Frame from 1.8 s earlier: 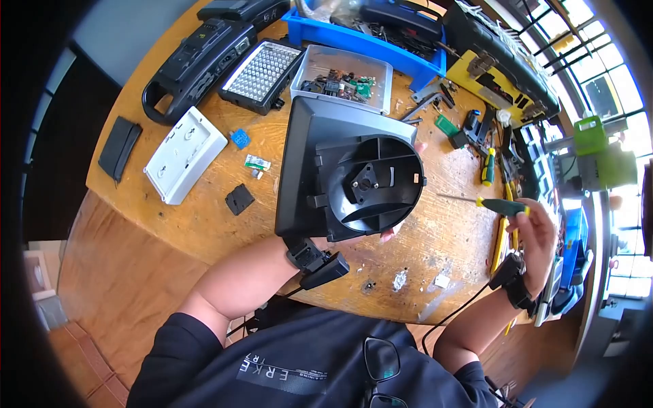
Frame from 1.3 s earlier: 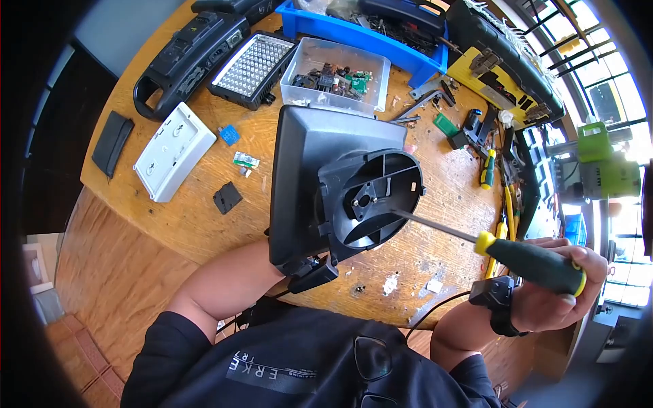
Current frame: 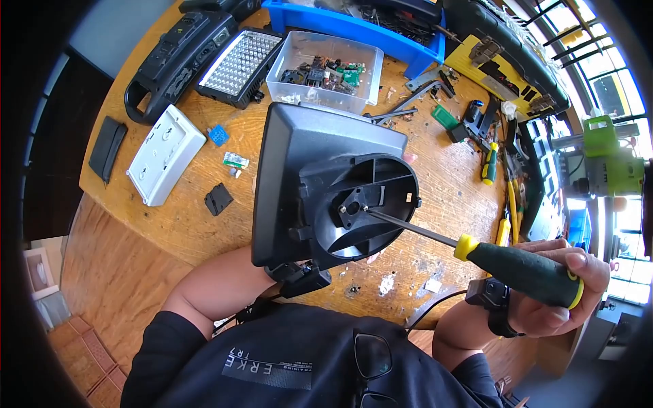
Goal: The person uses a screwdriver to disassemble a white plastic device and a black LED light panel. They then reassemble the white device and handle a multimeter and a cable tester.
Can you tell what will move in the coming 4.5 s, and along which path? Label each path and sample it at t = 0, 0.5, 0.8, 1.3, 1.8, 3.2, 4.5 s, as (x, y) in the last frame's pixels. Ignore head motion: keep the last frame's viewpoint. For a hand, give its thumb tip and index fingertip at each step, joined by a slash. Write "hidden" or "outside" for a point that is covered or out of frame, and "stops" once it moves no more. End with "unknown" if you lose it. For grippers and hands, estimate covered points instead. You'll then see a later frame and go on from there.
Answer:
long screwdriver with green and yellow handle: (477, 252) (473, 251) (476, 248) (469, 246) (466, 259) (471, 258) (470, 249)
square black plastic base: (298, 171) (298, 172) (300, 174) (305, 171) (311, 176) (308, 166) (300, 162)
domed black plastic swivel bracket: (360, 207) (360, 206) (363, 208) (365, 204) (368, 207) (366, 199) (359, 192)
small black diamond-shaped retaining plate with screws: (353, 208) (354, 207) (357, 211) (358, 205) (361, 209) (359, 200) (354, 191)
left hand: (345, 160)/(393, 158) (350, 168)/(397, 162) (348, 161)/(393, 159) (334, 154)/(384, 160) (366, 178)/(385, 160) (320, 150)/(377, 158) (332, 149)/(395, 159)
right hand: (522, 329)/(575, 246) (519, 336)/(568, 250) (531, 322)/(579, 240) (551, 312)/(546, 236) (527, 299)/(541, 247) (528, 308)/(537, 232) (525, 317)/(538, 224)

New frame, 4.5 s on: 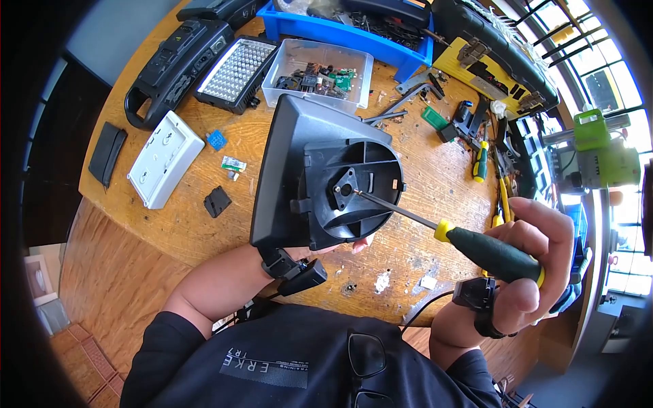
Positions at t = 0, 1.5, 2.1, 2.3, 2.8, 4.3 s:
square black plastic base: (295, 163) (303, 164) (311, 167) (313, 169) (310, 167) (312, 164)
domed black plastic swivel bracket: (351, 191) (357, 195) (363, 197) (366, 201) (363, 198) (362, 196)
small black diamond-shaped retaining plate with screws: (346, 190) (353, 193) (358, 195) (361, 199) (357, 197) (356, 194)
left hand: (324, 149)/(385, 159) (329, 161)/(382, 168) (342, 174)/(371, 166) (339, 164)/(370, 165) (337, 170)/(367, 166) (349, 167)/(371, 164)
right hand: (510, 295)/(522, 211) (495, 274)/(520, 229) (516, 262)/(503, 223) (508, 285)/(513, 213) (505, 280)/(525, 200) (495, 288)/(512, 220)

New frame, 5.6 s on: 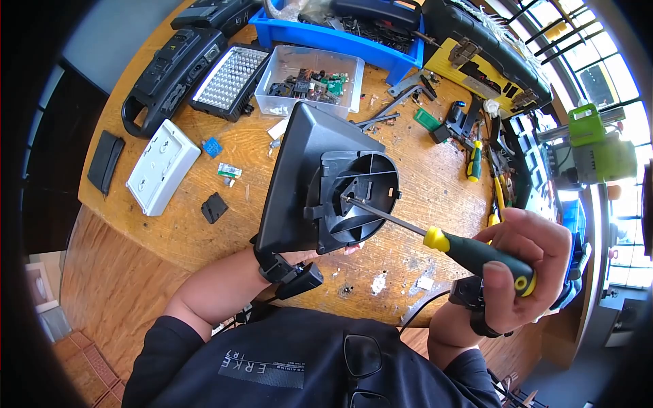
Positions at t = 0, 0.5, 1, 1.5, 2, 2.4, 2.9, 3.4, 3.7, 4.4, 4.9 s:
long screwdriver with green and yellow handle: (445, 244) (449, 251) (458, 263) (456, 267) (495, 232) (472, 179) (447, 190) stops
square black plastic base: (303, 168) (304, 169) (304, 168) (304, 167) (294, 165) (287, 163) (289, 162) (294, 165) (301, 171) (305, 172) (300, 167)
domed black plastic swivel bracket: (354, 199) (354, 200) (355, 199) (358, 198) (352, 191) (347, 186) (349, 186) (353, 189) (354, 197) (349, 199) (348, 195)
small black diamond-shaped retaining plate with screws: (348, 198) (349, 198) (350, 197) (353, 197) (347, 191) (342, 185) (343, 185) (348, 190) (351, 197) (351, 203) (359, 206)
left hand: (344, 173)/(363, 173) (340, 174)/(361, 167) (337, 174)/(362, 167) (338, 173)/(370, 167) (327, 164)/(384, 170) (326, 164)/(378, 169) (339, 179)/(372, 198) (331, 167)/(379, 174) (341, 194)/(371, 172) (361, 240)/(365, 195) (361, 220)/(368, 184)
right hand: (484, 278)/(516, 215) (479, 266)/(512, 224) (489, 305)/(510, 216) (465, 285)/(502, 241) (526, 235)/(548, 211) (496, 186)/(507, 180) (461, 201)/(470, 195) (458, 198)/(469, 183) (391, 213)/(400, 196) (373, 211)/(380, 205) (378, 209)/(382, 204)

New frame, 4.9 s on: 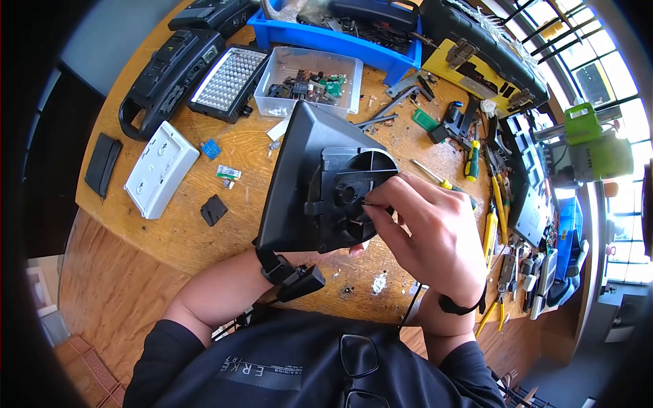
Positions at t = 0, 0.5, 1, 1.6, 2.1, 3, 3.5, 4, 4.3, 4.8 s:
square black plastic base: (300, 168) (297, 168) (278, 170) (254, 171) (249, 171) (250, 173) (252, 172) (257, 173) (260, 173) (274, 169)
domed black plastic swivel bracket: (349, 196) (351, 194) (337, 187) (317, 185) (314, 183) (318, 185) (319, 185) (322, 187) (324, 186) (330, 180)
small black diamond-shaped retaining plate with screws: (361, 207) (400, 199) (418, 186) (408, 172) (402, 168) (397, 175) (397, 173) (402, 175) (398, 167) (395, 166)
left hand: (362, 220)/(368, 185) (343, 190)/(377, 177) (330, 167)/(371, 161) (310, 150)/(375, 147) (307, 150)/(376, 141) (315, 160)/(376, 144) (309, 153)/(373, 145) (308, 148)/(375, 148) (312, 143)/(377, 146) (324, 152)/(369, 150)
right hand: (380, 210)/(384, 204) (421, 197)/(426, 191) (434, 183)/(440, 180) (423, 177)/(434, 177) (414, 179)/(427, 177) (407, 172)/(412, 167) (407, 173)/(410, 162) (396, 191)/(408, 170) (403, 179)/(412, 169) (402, 171)/(406, 166)

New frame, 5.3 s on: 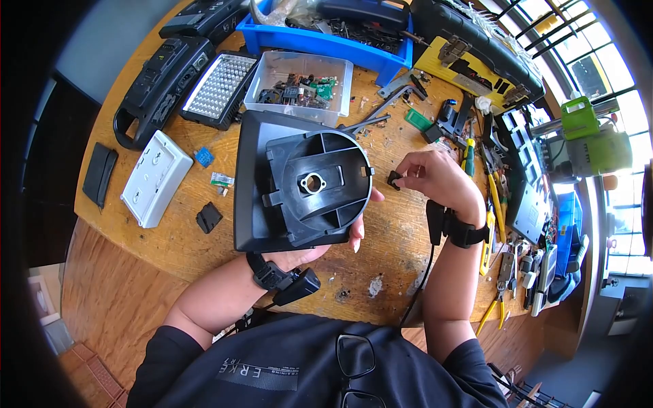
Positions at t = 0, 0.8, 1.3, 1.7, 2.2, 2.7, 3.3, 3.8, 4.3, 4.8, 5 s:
square black plastic base: (261, 176) (276, 183) (301, 187) (281, 177) (291, 186) (302, 181) (312, 191) (315, 196) (312, 220) (349, 216) (398, 202)
domed black plastic swivel bracket: (319, 186) (329, 208) (386, 191) (389, 159) (394, 150) (508, 145) (505, 176) (430, 207) (448, 192) (479, 194) (510, 193)
left hand: (301, 156)/(363, 154) (318, 176)/(372, 174) (347, 211)/(363, 179) (289, 147)/(378, 153) (313, 172)/(398, 193) (315, 164)/(389, 175) (321, 178)/(391, 185) (326, 182)/(386, 198) (325, 184)/(396, 198) (347, 177)/(365, 177) (339, 168)/(350, 166)
right hand: (402, 183)/(404, 174) (357, 276)/(340, 164) (378, 243)/(399, 126) (385, 188)/(395, 121) (380, 179)/(390, 118) (572, 166)/(485, 92) (546, 264)/(488, 114) (434, 304)/(451, 131) (434, 265)/(472, 138) (455, 268)/(508, 146) (479, 262)/(544, 150)

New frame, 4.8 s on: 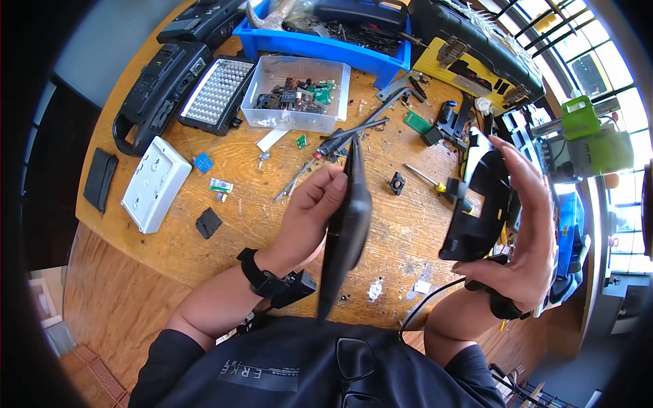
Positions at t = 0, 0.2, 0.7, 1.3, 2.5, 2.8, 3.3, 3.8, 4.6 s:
square black plastic base: (347, 222) (396, 207) (397, 204) (399, 169) (390, 178) (388, 173) (374, 162) (356, 144) (360, 146)
domed black plastic swivel bracket: (477, 200) (509, 198) (514, 198) (509, 198) (428, 186) (412, 203) (404, 198) (389, 174) hidden
left hand: (344, 183)/(362, 183) (336, 174)/(347, 171) (343, 181)/(343, 163) (357, 198)/(347, 151) (373, 224)/(364, 160) (376, 222)/(368, 160) (364, 203)/(349, 156) (355, 196)/(335, 144) (358, 201)/(344, 145)
right hand: (453, 275)/(507, 150) (477, 268)/(544, 154) (484, 264)/(549, 159) (483, 266)/(538, 156) (453, 169)/(440, 182) (423, 176)/(439, 151) (405, 226)/(422, 151) (401, 217)/(405, 136) unknown

